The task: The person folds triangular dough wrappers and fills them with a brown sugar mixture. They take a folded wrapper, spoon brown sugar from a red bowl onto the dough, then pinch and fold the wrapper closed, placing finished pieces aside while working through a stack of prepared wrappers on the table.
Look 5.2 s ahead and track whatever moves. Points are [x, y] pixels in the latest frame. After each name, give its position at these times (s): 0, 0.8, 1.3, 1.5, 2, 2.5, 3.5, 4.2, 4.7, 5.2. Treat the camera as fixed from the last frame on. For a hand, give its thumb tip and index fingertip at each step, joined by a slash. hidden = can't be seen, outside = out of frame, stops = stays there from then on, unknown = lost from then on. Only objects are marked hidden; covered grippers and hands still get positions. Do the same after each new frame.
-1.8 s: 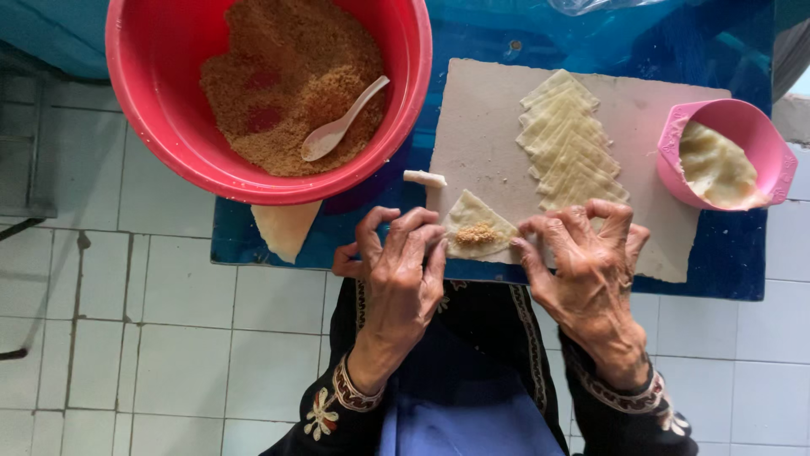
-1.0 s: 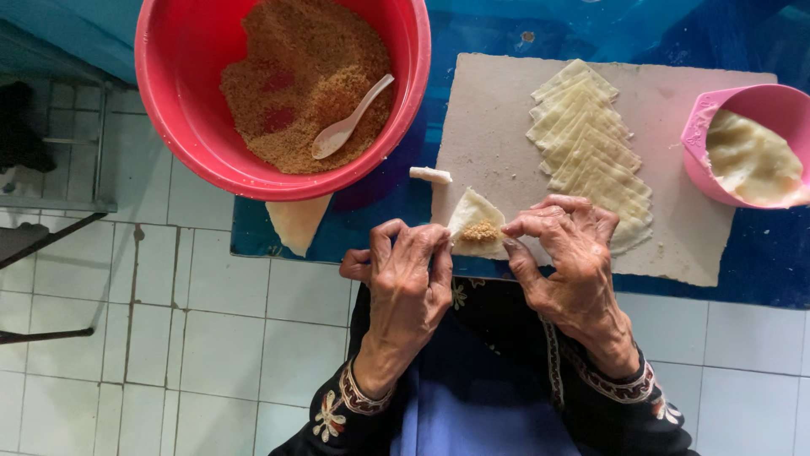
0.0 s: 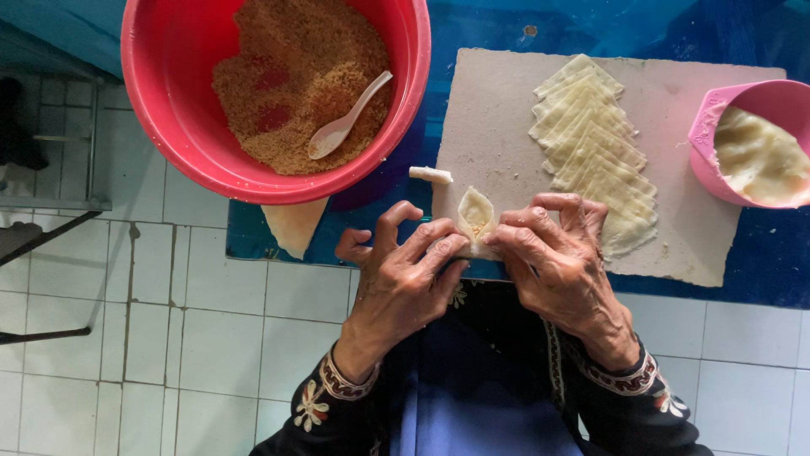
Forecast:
small rolled pastry: [430, 175] [430, 175] [430, 175] [430, 175] [430, 175] [430, 175] [430, 175] [417, 159] [420, 176] [381, 182]
filled dough wrapper: [476, 220] [476, 215] [475, 209] [473, 203] [473, 203] [468, 198] [471, 193] [476, 182] [459, 159] [415, 197]
left hand: [460, 255]/[461, 246] [455, 240]/[462, 227] [466, 231]/[467, 219] [467, 223]/[472, 211] [462, 229]/[469, 214] [459, 221]/[465, 205] [448, 218]/[458, 192] [428, 212]/[443, 162] [397, 196]/[409, 159] [397, 217]/[393, 193]
right hand: [502, 248]/[492, 235] [481, 262]/[485, 235] [496, 227]/[482, 217] [496, 223]/[480, 213] [494, 238]/[479, 215] [485, 218]/[482, 207] [493, 205]/[482, 195] [479, 226]/[481, 179] [464, 169]/[468, 125] [563, 231]/[556, 223]

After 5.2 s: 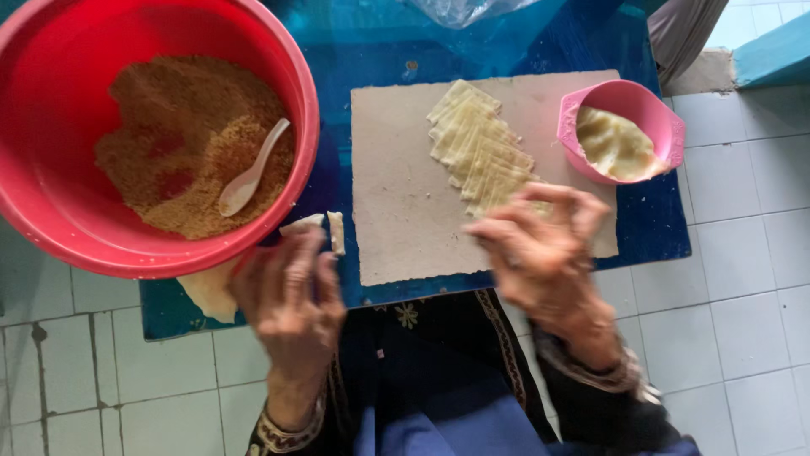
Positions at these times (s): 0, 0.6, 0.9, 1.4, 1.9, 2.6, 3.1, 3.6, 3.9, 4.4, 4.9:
triangular dough wrapper: hidden hidden hidden hidden hidden hidden [513, 219] [551, 187] [513, 172] [417, 238] [417, 240]
left hand: [326, 255]/[316, 233] [465, 252]/[497, 208] [465, 250]/[489, 199] [461, 246]/[483, 188] [457, 250]/[482, 189] [475, 249]/[483, 190] [479, 249]/[474, 181] [481, 245]/[489, 214] [477, 246]/[471, 202] [377, 254]/[382, 241] [390, 258]/[383, 232]
right hand: [481, 235]/[472, 229] [519, 245]/[512, 235] [511, 245]/[508, 232] [506, 237]/[511, 225] [509, 234]/[514, 224] [521, 234]/[526, 224] [503, 235]/[510, 224] [576, 162]/[580, 162] [523, 150]/[525, 147] [434, 265]/[415, 249] [458, 237]/[448, 218]

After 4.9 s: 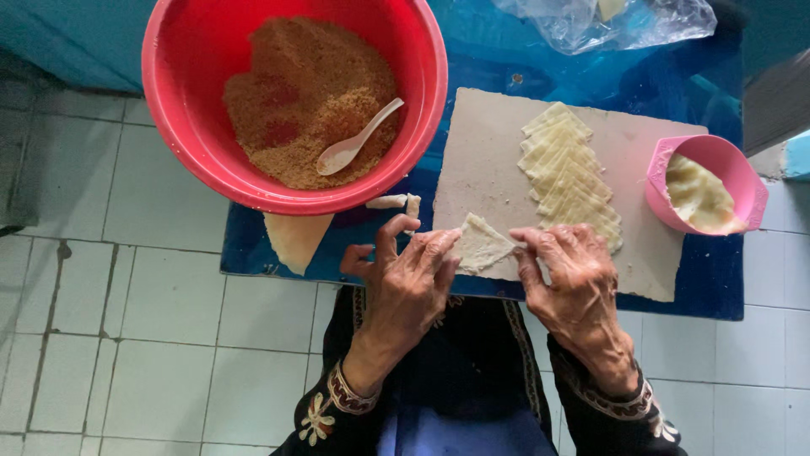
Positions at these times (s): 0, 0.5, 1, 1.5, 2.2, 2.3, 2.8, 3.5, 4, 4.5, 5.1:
white plastic spoon: [357, 142] [357, 142] [362, 140] [336, 123] [347, 133] [353, 118] [405, 117] [501, 229] [497, 232] stops
left hand: [454, 256]/[457, 229] [457, 243]/[452, 214] [461, 245]/[459, 213] [459, 245]/[460, 212] [455, 245]/[457, 213] [455, 247]/[455, 214] [454, 243]/[451, 211] [447, 272]/[438, 248] [446, 264]/[441, 254] [447, 261]/[442, 254] [447, 264]/[446, 245]
right hand: [522, 252]/[518, 231] [419, 127]/[412, 111] [396, 128]/[394, 114] [356, 114]/[352, 107] [356, 107]/[348, 114] [365, 94]/[356, 100] [440, 92]/[422, 92] [541, 232]/[524, 219] [536, 238]/[524, 225] [535, 240]/[522, 227] [538, 245]/[523, 230]

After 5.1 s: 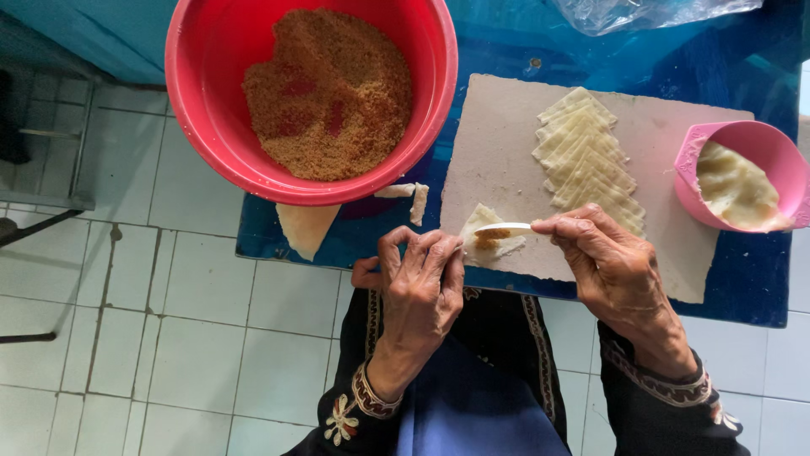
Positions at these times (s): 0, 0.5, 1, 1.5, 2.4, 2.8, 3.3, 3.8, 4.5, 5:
white plastic spoon: [513, 227] [515, 227] [519, 229] [515, 229] [346, 172] [351, 144] stops
triangular dough wrapper: [489, 238] [488, 237] [490, 238] [488, 237] [492, 237] [493, 237] [485, 235] [482, 230] [481, 222] [481, 220]
left hand: [458, 254]/[456, 235] [462, 253]/[457, 240] [462, 254]/[462, 241] [460, 254]/[454, 227] [463, 254]/[456, 231] [475, 254]/[470, 235] [471, 250]/[475, 235] [469, 253]/[473, 247] [471, 238]/[473, 231] [466, 241]/[475, 230]
right hand: [554, 237]/[537, 221] [555, 238]/[541, 222] [557, 239]/[543, 225] [558, 240]/[545, 227] [364, 188]/[346, 155] [531, 253]/[530, 232] [504, 266]/[500, 247] [497, 250]/[496, 235] [494, 241]/[488, 230] [494, 243]/[488, 227]

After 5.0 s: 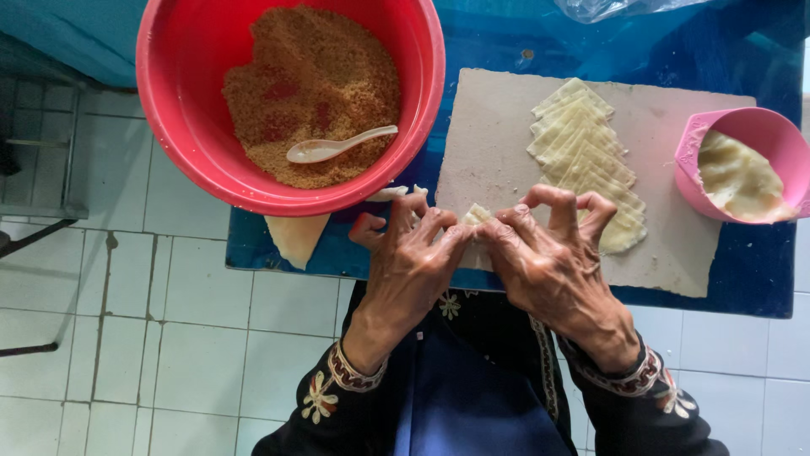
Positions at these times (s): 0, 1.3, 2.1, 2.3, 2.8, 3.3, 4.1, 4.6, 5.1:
triangular dough wrapper: [477, 219] [474, 213] [464, 193] [467, 183] [402, 186] [412, 183] stops
triangular dough wrapper: hidden hidden hidden hidden hidden hidden hidden [590, 230] [628, 208]
left hand: [463, 241]/[471, 229] [446, 237]/[462, 205] [414, 229]/[429, 188] [417, 209]/[417, 186] [400, 216]/[396, 192] [333, 285]/[321, 283] [542, 249]/[577, 200] [535, 249]/[577, 221] [547, 249]/[576, 229]
right hand: [492, 242]/[485, 227] [484, 220]/[488, 213] [448, 217]/[471, 156] [468, 205]/[472, 147] [422, 210]/[420, 183] [608, 249]/[614, 244] [578, 259]/[583, 244] [601, 228]/[612, 222] [673, 181]/[685, 180]

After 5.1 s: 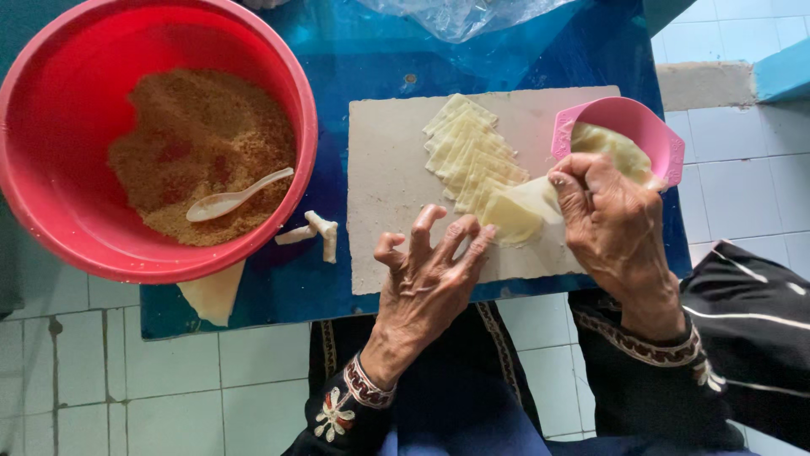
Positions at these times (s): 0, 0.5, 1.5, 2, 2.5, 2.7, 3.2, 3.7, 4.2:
white plastic spoon: [239, 198] [239, 198] [239, 198] [244, 178] [199, 158] [198, 149] [211, 160] [421, 215] [421, 226]
triangular dough wrapper: [532, 201] [464, 202] [410, 229] stops
left hand: [467, 254]/[486, 231] [446, 263]/[424, 214] [370, 248]/[357, 227] [354, 242]/[289, 220] [361, 245]/[287, 221] [354, 244]/[273, 224] [354, 247]/[299, 220] [373, 264]/[348, 232] [373, 261]/[364, 242]
right hand: [555, 173]/[565, 170] [464, 184]/[472, 180] [427, 230]/[411, 213] [282, 167]/[288, 159] [244, 146]/[233, 141] [234, 141]/[204, 132] [234, 130]/[230, 132] [460, 202]/[442, 195] [464, 229]/[436, 218]

